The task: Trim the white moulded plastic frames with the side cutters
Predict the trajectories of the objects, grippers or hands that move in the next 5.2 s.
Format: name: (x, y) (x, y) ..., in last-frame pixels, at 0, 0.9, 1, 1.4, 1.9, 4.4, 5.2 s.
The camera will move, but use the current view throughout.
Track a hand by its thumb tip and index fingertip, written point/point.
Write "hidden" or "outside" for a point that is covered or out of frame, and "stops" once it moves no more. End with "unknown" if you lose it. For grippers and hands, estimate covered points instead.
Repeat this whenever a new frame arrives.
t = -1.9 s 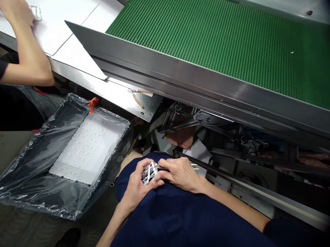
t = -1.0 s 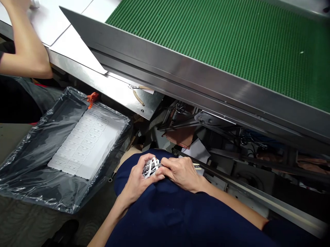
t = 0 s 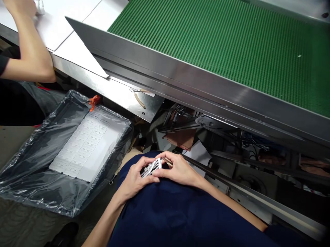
stack of white plastic frames: (152, 168) (153, 167) (152, 166) (153, 168) (153, 169) (213, 147) (212, 161)
thin trimming knife: (168, 162) (168, 159) (163, 163) (162, 168) hidden (321, 213) (237, 172)
left hand: (158, 177)/(156, 162) (162, 169)/(159, 159) (162, 169)/(159, 160) (161, 169)/(159, 162) (161, 170)/(160, 165) (228, 152)/(227, 148) (216, 173)/(222, 161)
right hand: (155, 173)/(156, 161) (168, 165)/(161, 163) (169, 167)/(161, 165) (168, 171)/(162, 174) (168, 172)/(166, 177) (320, 221)/(310, 205) (232, 183)/(219, 180)

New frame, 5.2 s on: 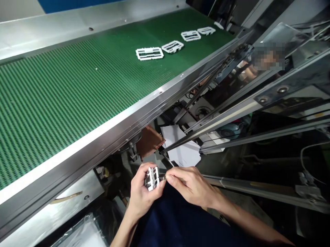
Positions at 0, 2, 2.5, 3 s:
stack of white plastic frames: (152, 178) hidden hidden (127, 196)
thin trimming knife: (168, 162) hidden (202, 69) (138, 43)
white plastic frame: (150, 53) (150, 53) (150, 53) (138, 55)
right hand: (170, 178)/(168, 182) outside (200, 68)/(192, 70) (136, 52)/(142, 50)

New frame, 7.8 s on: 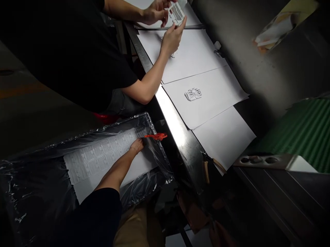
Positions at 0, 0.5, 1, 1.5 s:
thin trimming knife: hidden hidden (222, 201) (211, 185)
left hand: (148, 147)/(148, 144) (143, 152)/(143, 150) (140, 150)/(142, 149) (145, 151)/(143, 150)

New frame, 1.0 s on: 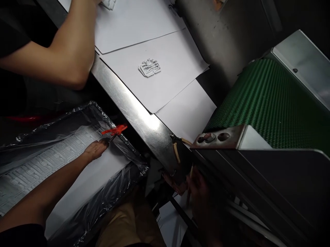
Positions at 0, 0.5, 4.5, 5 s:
thin trimming knife: (191, 175) (181, 164) hidden hidden
right hand: (188, 175)/(191, 169) (183, 170)/(189, 162) unknown

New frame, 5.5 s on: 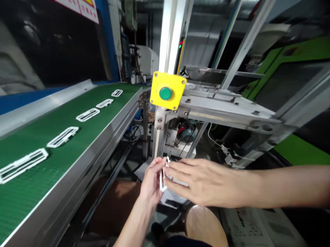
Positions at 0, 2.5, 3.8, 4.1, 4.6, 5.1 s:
left hand: (166, 160)/(162, 162) (16, 175)/(5, 167) unknown

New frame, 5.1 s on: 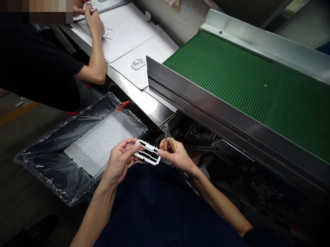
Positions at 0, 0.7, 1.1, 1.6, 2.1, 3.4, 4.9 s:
side cutters with tan handles: (168, 140) (172, 141) (172, 145) (172, 149) (168, 152) (176, 163) (189, 157)
white plastic frame: (147, 152) (152, 153) (153, 157) (154, 160) (153, 164) (163, 176) (169, 172)
left hand: (139, 145)/(139, 141) (141, 147)/(142, 148) (143, 146)/(141, 150) (146, 154)/(144, 158) (146, 153)/(145, 158) (159, 162)/(159, 168) (169, 153)/(177, 159)
right hand: (158, 153)/(162, 148) (163, 154)/(166, 150) (165, 157)/(167, 154) (165, 160)/(167, 157) (161, 165)/(162, 162) (186, 170)/(184, 163) (190, 163)/(190, 156)

